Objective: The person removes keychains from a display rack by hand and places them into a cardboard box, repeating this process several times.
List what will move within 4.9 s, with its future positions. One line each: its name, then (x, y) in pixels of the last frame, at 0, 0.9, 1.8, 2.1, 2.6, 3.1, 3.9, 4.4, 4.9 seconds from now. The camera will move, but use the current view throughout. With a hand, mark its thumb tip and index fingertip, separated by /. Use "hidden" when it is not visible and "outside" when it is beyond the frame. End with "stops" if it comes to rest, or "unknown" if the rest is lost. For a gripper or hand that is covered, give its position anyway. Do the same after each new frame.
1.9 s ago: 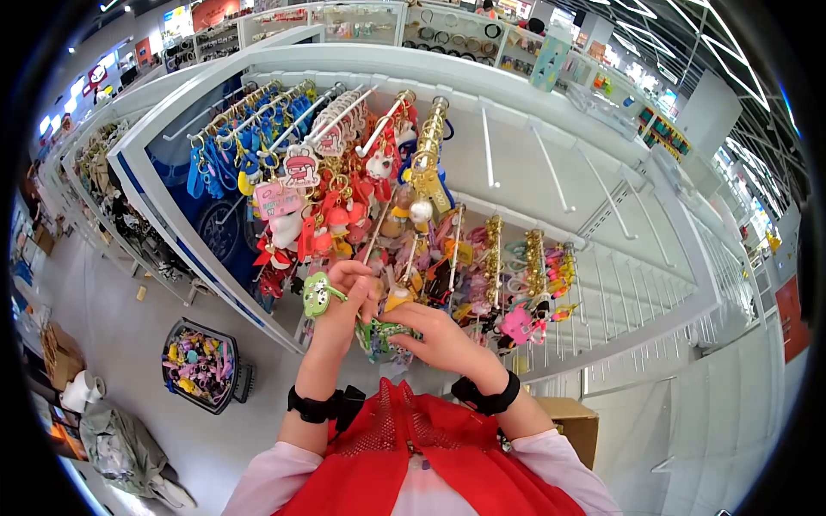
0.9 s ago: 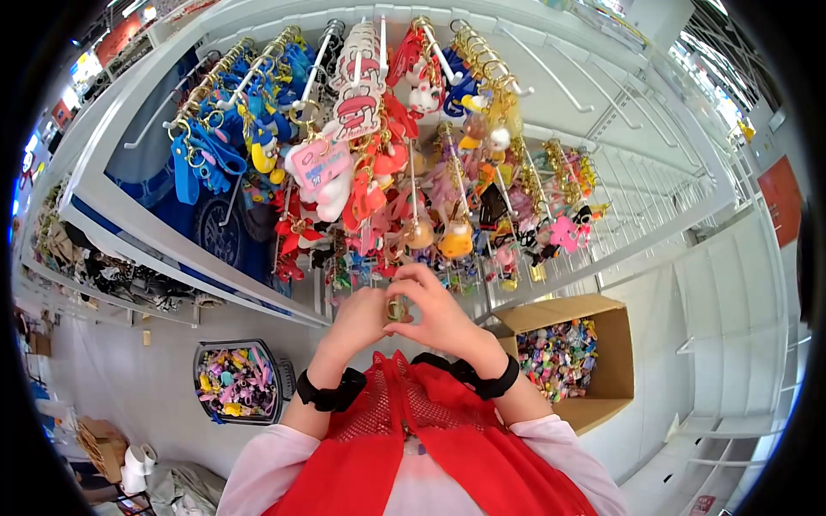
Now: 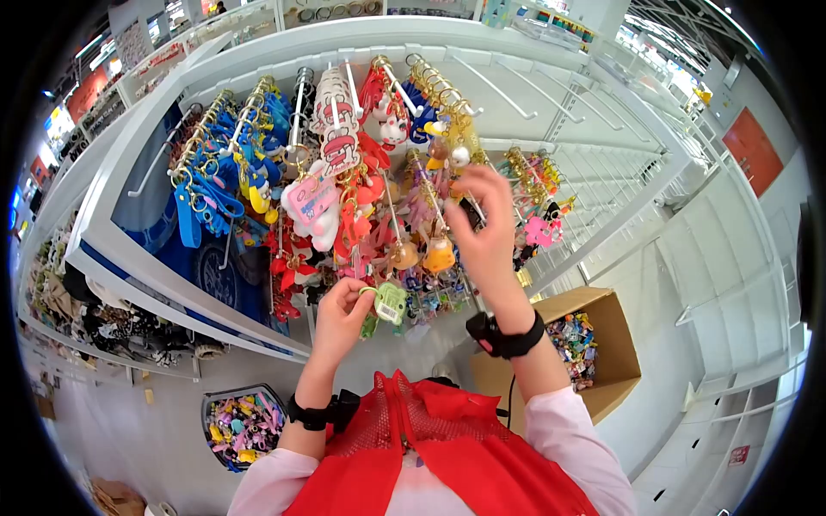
green cartoon keychain bunch: (388, 303) (358, 319) (366, 326) (356, 317) (362, 315) (351, 311) (395, 335) (472, 308) (565, 373)
gold strap keychain with white pearl: (465, 146) (504, 140) (378, 290) (366, 289) (346, 288) (332, 292) (397, 320) (454, 296) (552, 362)
gold strap keychain with charm: hidden (463, 138) (463, 138) (463, 138) (463, 138) (487, 136) (401, 301) (471, 303) (571, 368)
left hand: (371, 293)/(370, 293) (347, 285)/(353, 272) (357, 288)/(367, 276) (344, 284)/(356, 280) (307, 285)/(320, 243) (295, 287)/(304, 249) (378, 296)/(396, 288) (464, 314)/(465, 314) (579, 336)/(573, 340)
right hand: (452, 207)/(462, 190) (482, 126)/(502, 110) (364, 286)/(369, 257) (360, 292)/(359, 264) (465, 128)/(485, 110) (465, 120)/(473, 108) (386, 309)/(381, 270) (453, 320)/(469, 281) (561, 350)/(550, 351)

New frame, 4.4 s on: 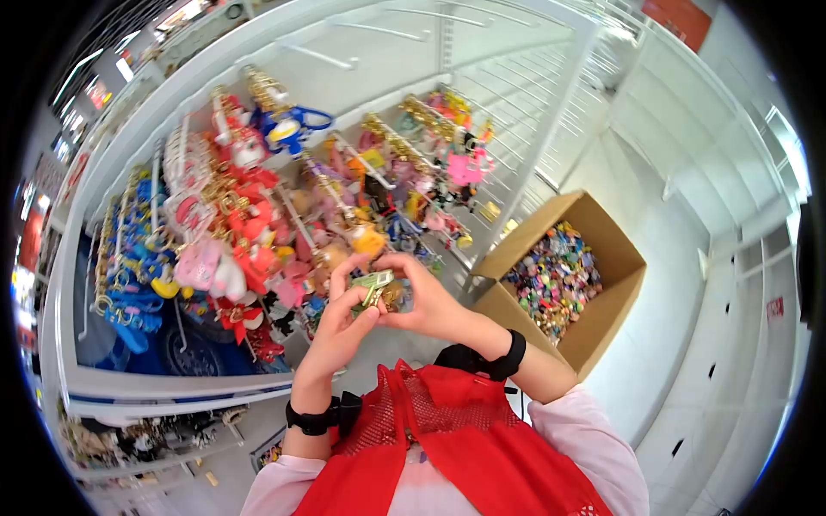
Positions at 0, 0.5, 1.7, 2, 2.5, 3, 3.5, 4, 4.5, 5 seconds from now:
green cartoon keychain bunch: (391, 297) (539, 318) (556, 312) hidden hidden hidden hidden hidden hidden hidden
gold strap keychain with white pearl: (376, 288) (538, 299) (555, 311) hidden hidden hidden hidden hidden hidden hidden
gold strap keychain with charm: (385, 294) (547, 309) (556, 314) hidden hidden hidden hidden hidden hidden hidden
blue figure keychain with white and yellow cap: (287, 133) (287, 133) (287, 133) (287, 133) (287, 133) (287, 133) (287, 133) (287, 133) (321, 170) (336, 198)
left hand: (379, 310)/(382, 310) (540, 272)/(536, 278) (511, 299)/(507, 283) (511, 300)/(507, 285) (516, 292)/(510, 287) (484, 285)/(480, 271) (374, 260)/(371, 229) (301, 282)/(293, 247) (315, 217)/(300, 183) (357, 201)/(310, 161)
right hand: (381, 315)/(379, 269) (526, 293)/(515, 297) (551, 308)/(551, 312) (564, 299)/(566, 306) (554, 308)/(551, 312) (572, 262)/(567, 265) (431, 181)/(422, 177) (275, 122)/(281, 102) (299, 117)/(294, 114) (310, 152)/(299, 149)

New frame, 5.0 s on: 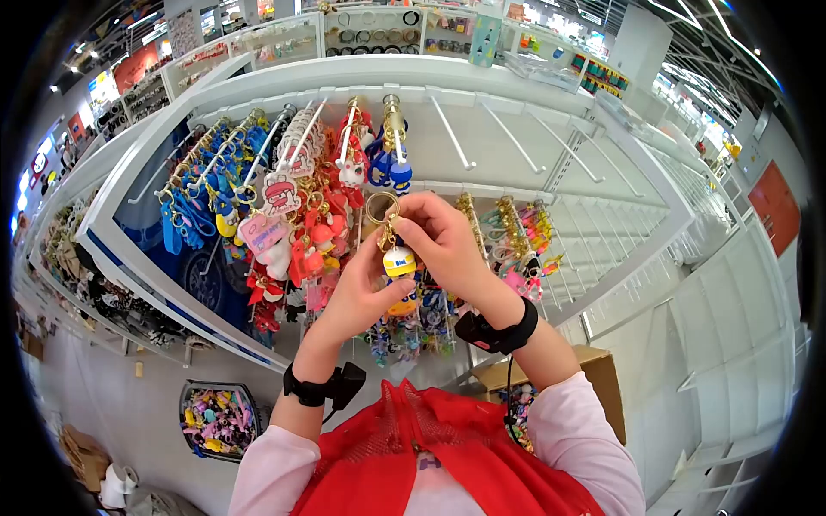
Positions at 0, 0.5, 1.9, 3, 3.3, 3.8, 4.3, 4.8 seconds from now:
blue figure keychain with white and yellow cap: (399, 263) (341, 292) (339, 291) (483, 382) (532, 416) (558, 457) (511, 456) (496, 448)
blue figure keychain with blue loop strap: (400, 174) (400, 174) (386, 305) (494, 388) (549, 427) (562, 463) (513, 458) (501, 449)
left hand: (411, 280)/(397, 223) (347, 294)/(347, 269) (346, 297)/(354, 267) (501, 357)/(497, 355) (538, 401)/(535, 401) (554, 419)/(549, 412) (495, 427)/(501, 410) (488, 439)/(493, 437)
right hand: (399, 223)/(393, 214) (396, 196)/(403, 179) (368, 275)/(364, 274) (500, 372)/(496, 356) (562, 410)/(548, 403) (572, 452)/(567, 451) (520, 449)/(519, 452) (503, 444)/(502, 446)

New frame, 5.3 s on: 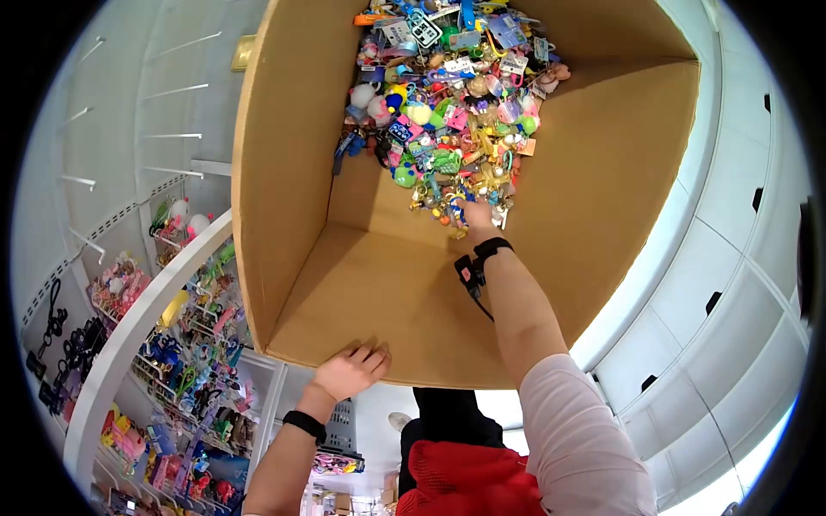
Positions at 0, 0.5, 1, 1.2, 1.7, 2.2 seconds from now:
blue figure keychain with white and yellow cap: (458, 210) (455, 230) hidden hidden hidden hidden
blue figure keychain with blue loop strap: (467, 201) (466, 224) hidden hidden hidden hidden
left hand: (373, 369)/(383, 357) (374, 369)/(382, 356) (373, 372)/(382, 357) (378, 376)/(380, 351) (229, 513)/(218, 499) unknown
right hand: (456, 201)/(461, 201) (453, 220)/(465, 219) (474, 202)/(480, 201) (511, 238)/(520, 235) (512, 435)/(508, 396) unknown

